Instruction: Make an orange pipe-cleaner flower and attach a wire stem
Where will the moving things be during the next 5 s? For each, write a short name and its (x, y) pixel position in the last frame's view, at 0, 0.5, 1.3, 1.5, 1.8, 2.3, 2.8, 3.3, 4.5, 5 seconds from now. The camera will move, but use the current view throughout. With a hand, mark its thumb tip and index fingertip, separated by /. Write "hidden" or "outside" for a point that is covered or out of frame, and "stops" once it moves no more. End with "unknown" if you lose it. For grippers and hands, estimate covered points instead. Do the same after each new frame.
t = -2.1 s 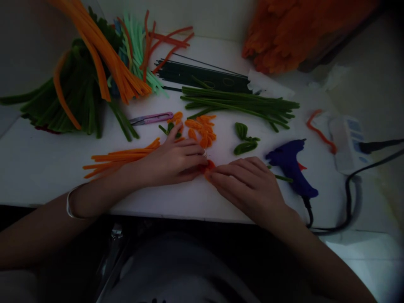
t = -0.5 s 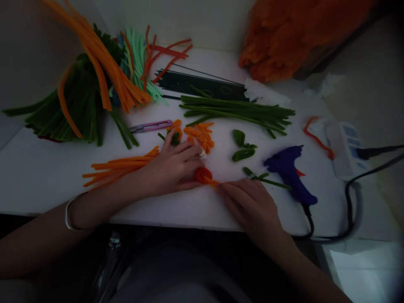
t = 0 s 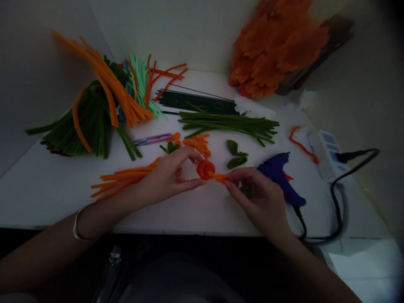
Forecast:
red-orange coiled pipe-cleaner disc: (206, 170) (204, 169) (198, 172) (198, 172) (198, 174) (198, 179) (198, 180) (201, 182) (201, 195) (200, 193)
orange pipe-cleaner petal: (218, 178) (219, 176) (212, 181) (211, 181) (212, 181) (212, 182) (212, 185) (215, 184) (214, 193) (207, 189)
left hand: (206, 181)/(201, 164) (205, 178)/(203, 170) (202, 177)/(203, 170) (202, 177)/(204, 173) (202, 179)/(205, 175) (206, 184)/(205, 180) (205, 189)/(206, 186) (207, 192)/(209, 182) (201, 164)/(202, 155) (205, 177)/(205, 175)
right hand: (228, 182)/(228, 181) (228, 181)/(228, 182) (219, 187)/(218, 188) (219, 187)/(219, 188) (219, 187)/(220, 188) (220, 185)/(219, 184) (218, 185)/(218, 183) (221, 184)/(222, 184) (220, 189)/(220, 190) (208, 179)/(207, 175)

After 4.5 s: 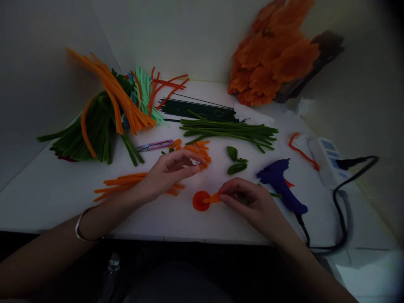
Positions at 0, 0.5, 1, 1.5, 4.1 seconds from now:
red-orange coiled pipe-cleaner disc: (201, 200) (200, 199) (201, 199) (202, 199) (203, 189)
orange pipe-cleaner petal: (214, 199) (207, 195) (205, 195) (216, 203) (215, 195)
left hand: (201, 170)/(202, 162) (205, 183)/(205, 181) (205, 182)/(204, 185) (195, 168)/(191, 178) (199, 196)/(202, 180)
right hand: (220, 195)/(220, 196) (208, 184)/(207, 181) (211, 188)/(211, 195) (233, 182)/(233, 185) (304, 157)/(301, 148)

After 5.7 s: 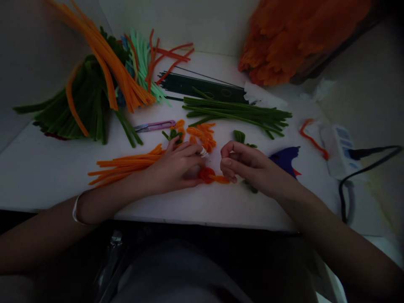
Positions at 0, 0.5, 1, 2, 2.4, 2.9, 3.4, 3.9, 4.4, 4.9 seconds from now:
red-orange coiled pipe-cleaner disc: (206, 175) (205, 176) (204, 173) (202, 164) stops
orange pipe-cleaner petal: (220, 179) (219, 178) (219, 173) (216, 163) (217, 160) (212, 169) stops
left hand: (204, 177)/(203, 169) (200, 182)/(199, 169) (202, 180)/(198, 168) (199, 170)/(195, 162) (198, 167)/(196, 158) (192, 166)/(197, 158) (194, 163)/(199, 154) (193, 155)/(196, 145) (205, 159)/(212, 149) (192, 146)/(196, 136)
right hand: (218, 161)/(222, 164) (257, 161)/(251, 157) (231, 172)/(229, 173) (232, 180)/(225, 182) (242, 221)/(246, 229) unknown

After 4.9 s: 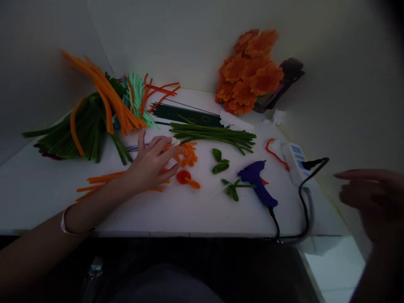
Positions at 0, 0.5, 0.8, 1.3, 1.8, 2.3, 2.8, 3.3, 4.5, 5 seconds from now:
blue hot glue gun: (256, 179) (256, 179) (255, 177) (312, 161) (263, 172) (222, 182) (224, 183) (226, 184) (232, 185) (232, 187)
left hand: (176, 162)/(179, 153) (179, 170)/(181, 154) (182, 180)/(181, 167) (180, 180)/(184, 169) (183, 181)/(186, 172) stops

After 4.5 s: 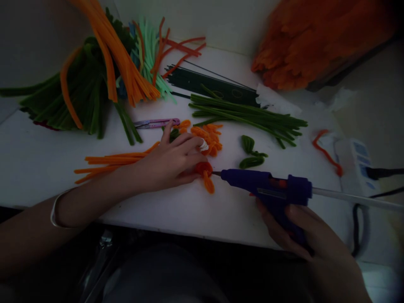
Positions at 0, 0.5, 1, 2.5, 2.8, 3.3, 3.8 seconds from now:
red-orange coiled pipe-cleaner disc: (203, 170) (203, 170) (202, 173) (199, 175) (199, 180) stops
orange pipe-cleaner petal: (208, 183) (208, 184) (208, 189) (206, 189) (205, 196) stops
orange pipe-cleaner petal: hidden hidden hidden (242, 160) (227, 191) (216, 185) (209, 185)
blue hot glue gun: (275, 194) (270, 193) (259, 181) (247, 170) stops
left hand: (203, 173)/(204, 161) (200, 173)/(204, 163) (197, 177)/(204, 167) (193, 176)/(198, 170) (194, 181)/(199, 174) stops
right hand: (277, 202)/(257, 213) (275, 200)/(255, 210) (258, 197)/(251, 185) (245, 166)/(233, 158) (239, 195)/(236, 196) (226, 197)/(221, 191) (222, 200)/(212, 191)

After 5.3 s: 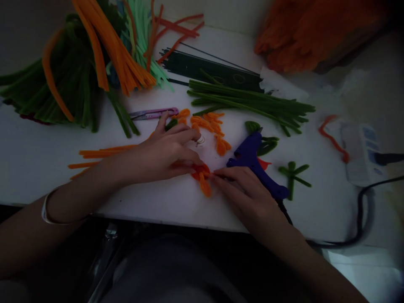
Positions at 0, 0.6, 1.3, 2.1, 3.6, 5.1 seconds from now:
left hand: (197, 165)/(199, 167) (197, 166)/(196, 167) (197, 168)/(192, 166) stops
right hand: (227, 190)/(210, 179) (224, 187)/(210, 177) (227, 189)/(219, 177) (217, 181)/(215, 176) (220, 183)/(212, 181) (208, 185)/(202, 180)

